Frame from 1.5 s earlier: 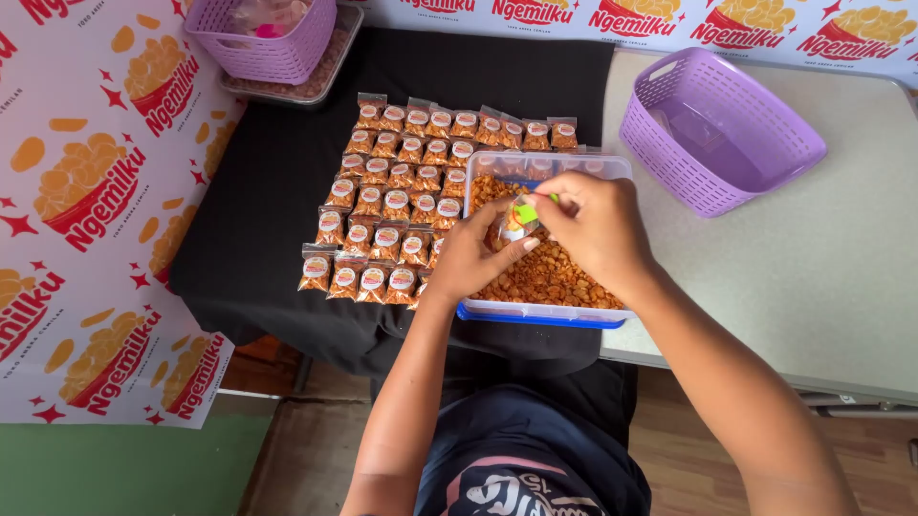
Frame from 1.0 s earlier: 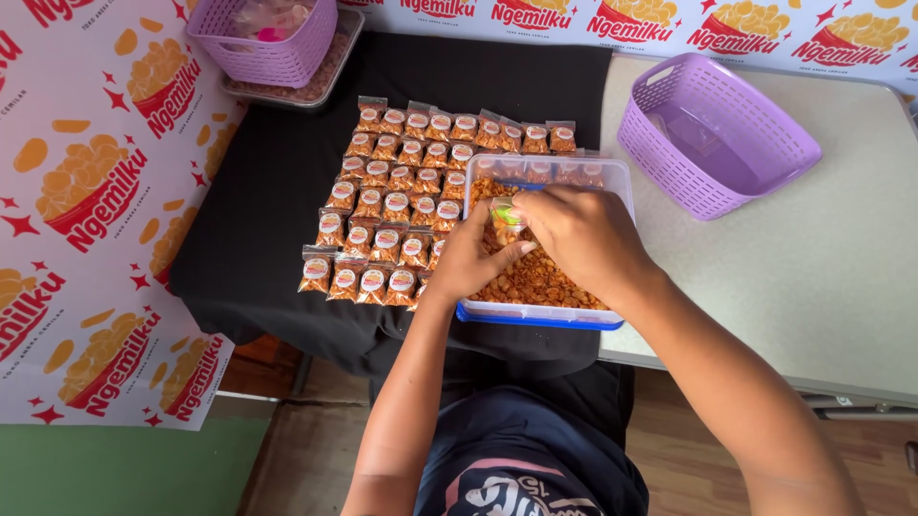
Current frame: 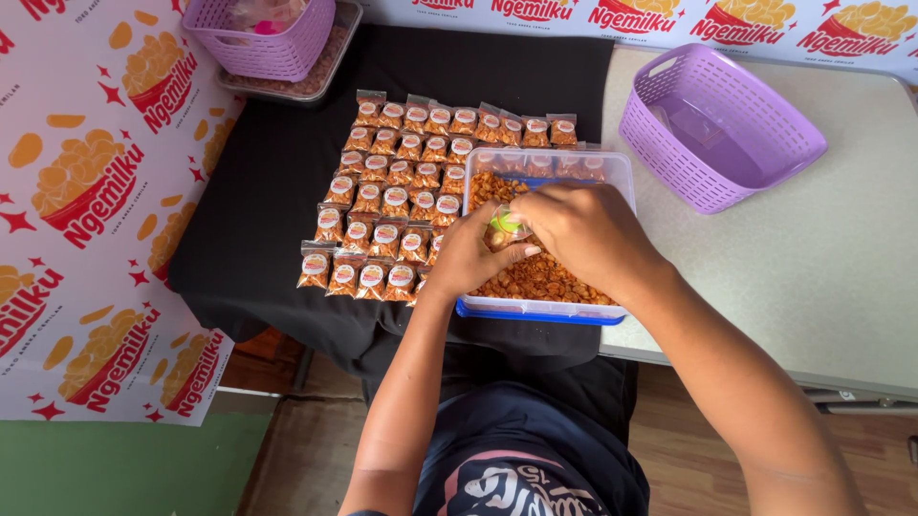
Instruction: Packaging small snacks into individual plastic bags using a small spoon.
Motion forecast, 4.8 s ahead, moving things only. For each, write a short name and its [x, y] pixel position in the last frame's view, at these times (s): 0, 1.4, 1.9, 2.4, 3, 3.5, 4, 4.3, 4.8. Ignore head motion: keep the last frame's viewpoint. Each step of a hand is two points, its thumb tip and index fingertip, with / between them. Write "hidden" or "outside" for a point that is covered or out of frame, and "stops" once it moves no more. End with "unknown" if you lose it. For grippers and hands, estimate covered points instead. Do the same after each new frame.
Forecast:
small green plastic spoon: [508, 224] [506, 232] [521, 223] [525, 225] [562, 205] [560, 204] [543, 214] [541, 217] [538, 221]
small clear zip bag with snacks: [502, 234] [500, 237] [506, 230] [507, 231] [504, 226] [507, 217] [495, 217] stops
left hand: [532, 254]/[509, 225] [534, 259]/[509, 228] [530, 249]/[510, 215] [533, 251]/[518, 213] [532, 247]/[508, 205] [524, 239]/[505, 202] [510, 228]/[502, 195] [513, 230]/[500, 196] [516, 237]/[495, 197]
right hand: [524, 214]/[516, 217] [526, 224]/[518, 229] [540, 209]/[538, 208] [545, 211]/[538, 207] [602, 189]/[605, 190] [585, 186]/[582, 185] [562, 198]/[564, 199] [559, 202]/[561, 203] [551, 207]/[554, 206]

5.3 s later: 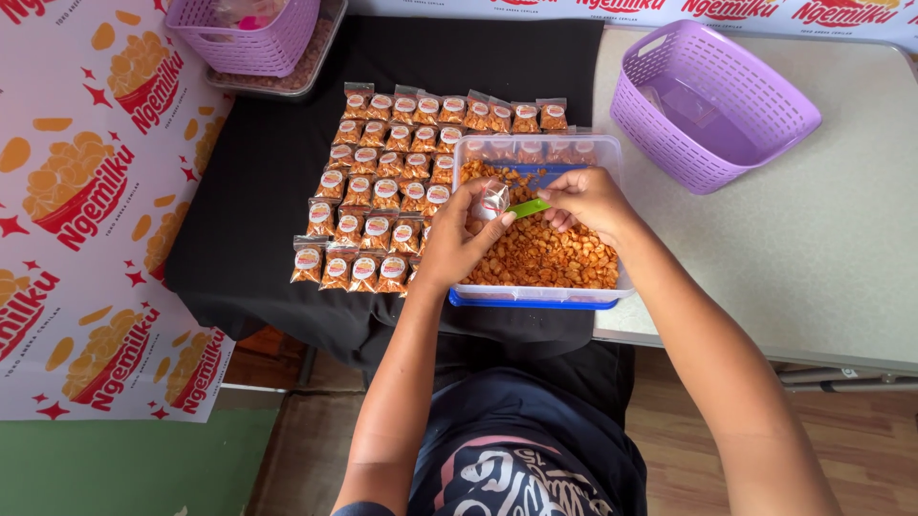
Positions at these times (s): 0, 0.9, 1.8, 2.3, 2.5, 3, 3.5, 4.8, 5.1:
small green plastic spoon: [529, 208] [547, 177] [499, 200] [503, 192] [502, 192] [499, 218] [501, 218] [528, 201] [524, 204]
left hand: [513, 219]/[494, 182] [515, 224]/[493, 185] [512, 230]/[494, 173] [510, 222]/[500, 193] [507, 220]/[498, 193] [518, 237]/[498, 208] [519, 240]/[500, 211] [501, 211]/[491, 173] [502, 215]/[492, 174]
right hand: [540, 195]/[543, 196] [582, 158]/[586, 161] [522, 196]/[510, 195] [531, 189]/[509, 191] [533, 189]/[511, 191] [524, 205]/[516, 209] [527, 204]/[521, 202] [550, 189]/[548, 187] [541, 193]/[543, 192]

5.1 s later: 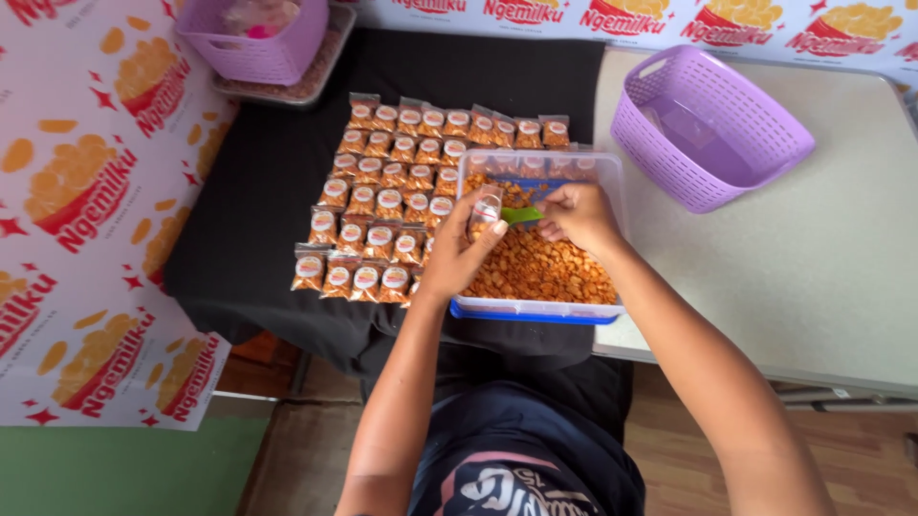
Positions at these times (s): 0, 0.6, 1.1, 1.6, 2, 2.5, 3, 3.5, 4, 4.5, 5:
small green plastic spoon: [522, 215] [521, 215] [523, 214] [521, 212] [520, 212] [517, 221] [522, 223] [548, 202] [551, 190] [547, 198] [522, 207]
left hand: [503, 226]/[494, 185] [499, 225]/[486, 189] [504, 230]/[491, 192] [503, 227]/[492, 191] [504, 228]/[494, 192] [504, 224]/[495, 189] [504, 226]/[493, 192] [509, 229]/[501, 203] [516, 237]/[505, 211] stops
right hand: [539, 205]/[541, 204] [538, 204]/[540, 203] [538, 203]/[540, 203] [538, 204]/[538, 202] [533, 204]/[534, 200] [520, 217]/[520, 213] [528, 214]/[527, 214] [575, 195]/[573, 196] [588, 179]/[588, 181] [585, 190]/[582, 184] [549, 199]/[539, 200]

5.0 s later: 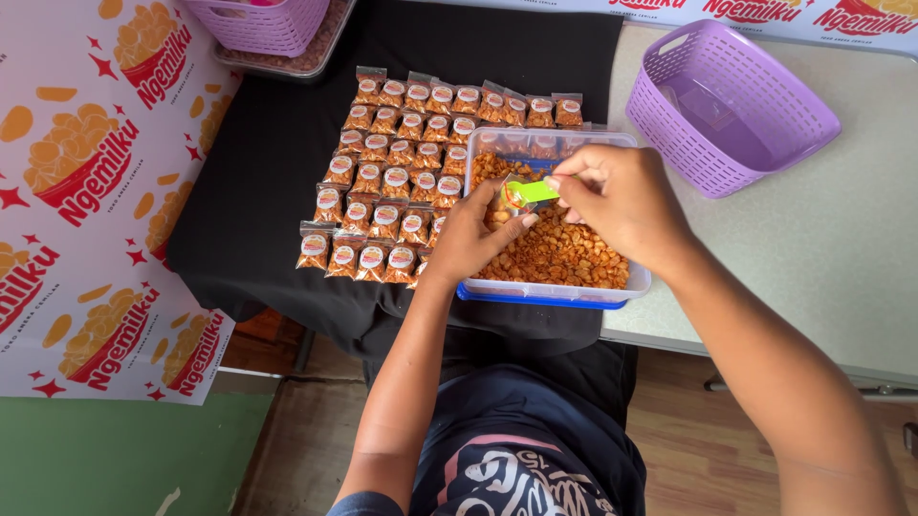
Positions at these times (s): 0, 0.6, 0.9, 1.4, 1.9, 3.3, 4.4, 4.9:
small green plastic spoon: [534, 191] [515, 196] [521, 191] [519, 209] [516, 204] [540, 182] [539, 219] [537, 218]
left hand: [532, 224]/[516, 192] [531, 227]/[514, 187] [529, 231]/[515, 190] [533, 231]/[518, 192] [533, 234]/[512, 206] [536, 238]/[507, 209] [513, 214]/[483, 193] [521, 213]/[506, 185]
right hand: [562, 183]/[551, 183] [539, 192]/[535, 198] [548, 187]/[543, 189] [544, 202]/[540, 208] [549, 197]/[535, 205] [584, 173]/[575, 173] [562, 203]/[553, 203] [553, 205]/[550, 203]

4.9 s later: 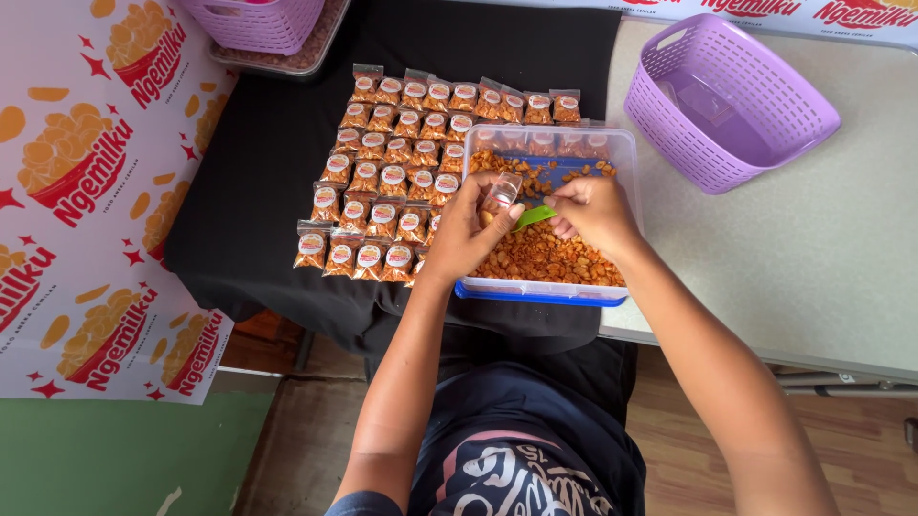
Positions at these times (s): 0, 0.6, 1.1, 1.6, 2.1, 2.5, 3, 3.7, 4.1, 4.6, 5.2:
small green plastic spoon: [536, 215] [539, 212] [577, 169] [562, 179] [559, 184] [558, 181] [539, 190] [569, 157] [553, 194] [540, 209] [538, 217]
left hand: [520, 211]/[505, 182] [520, 212]/[505, 179] [524, 221]/[507, 190] [527, 226]/[511, 196] [528, 228]/[512, 197] [529, 228]/[513, 195] [528, 232]/[513, 194] [534, 214]/[512, 174] [502, 192]/[507, 174] stops
right hand: [552, 203]/[549, 200] [556, 198]/[555, 199] [618, 154]/[617, 158] [601, 162]/[602, 162] [596, 171]/[595, 167] [595, 171]/[591, 166] [575, 179]/[560, 175] [613, 158]/[613, 150] [581, 185]/[581, 180] [562, 205]/[549, 203] [557, 206]/[554, 204]

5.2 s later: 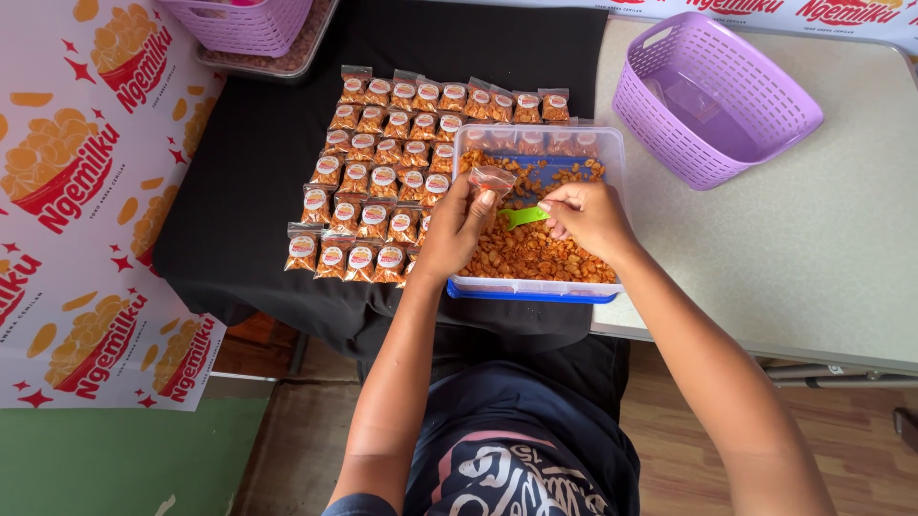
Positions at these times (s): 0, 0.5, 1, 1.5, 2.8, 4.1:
small green plastic spoon: [528, 215] [534, 208] [558, 168] [529, 180] [512, 198] [574, 252]
small clear zip bag with snacks: [489, 189] [488, 195] [494, 200] [494, 202] [490, 210] [500, 224]
left hand: [490, 196]/[498, 181] [509, 214]/[494, 187] [512, 218]/[503, 199] [514, 222]/[503, 201] [517, 224]/[500, 198] [525, 228]/[525, 216]
right hand: [547, 204]/[544, 202] [559, 197]/[558, 196] [599, 155]/[596, 157] [567, 174]/[559, 174] [551, 193]/[535, 190] [580, 245]/[588, 213]

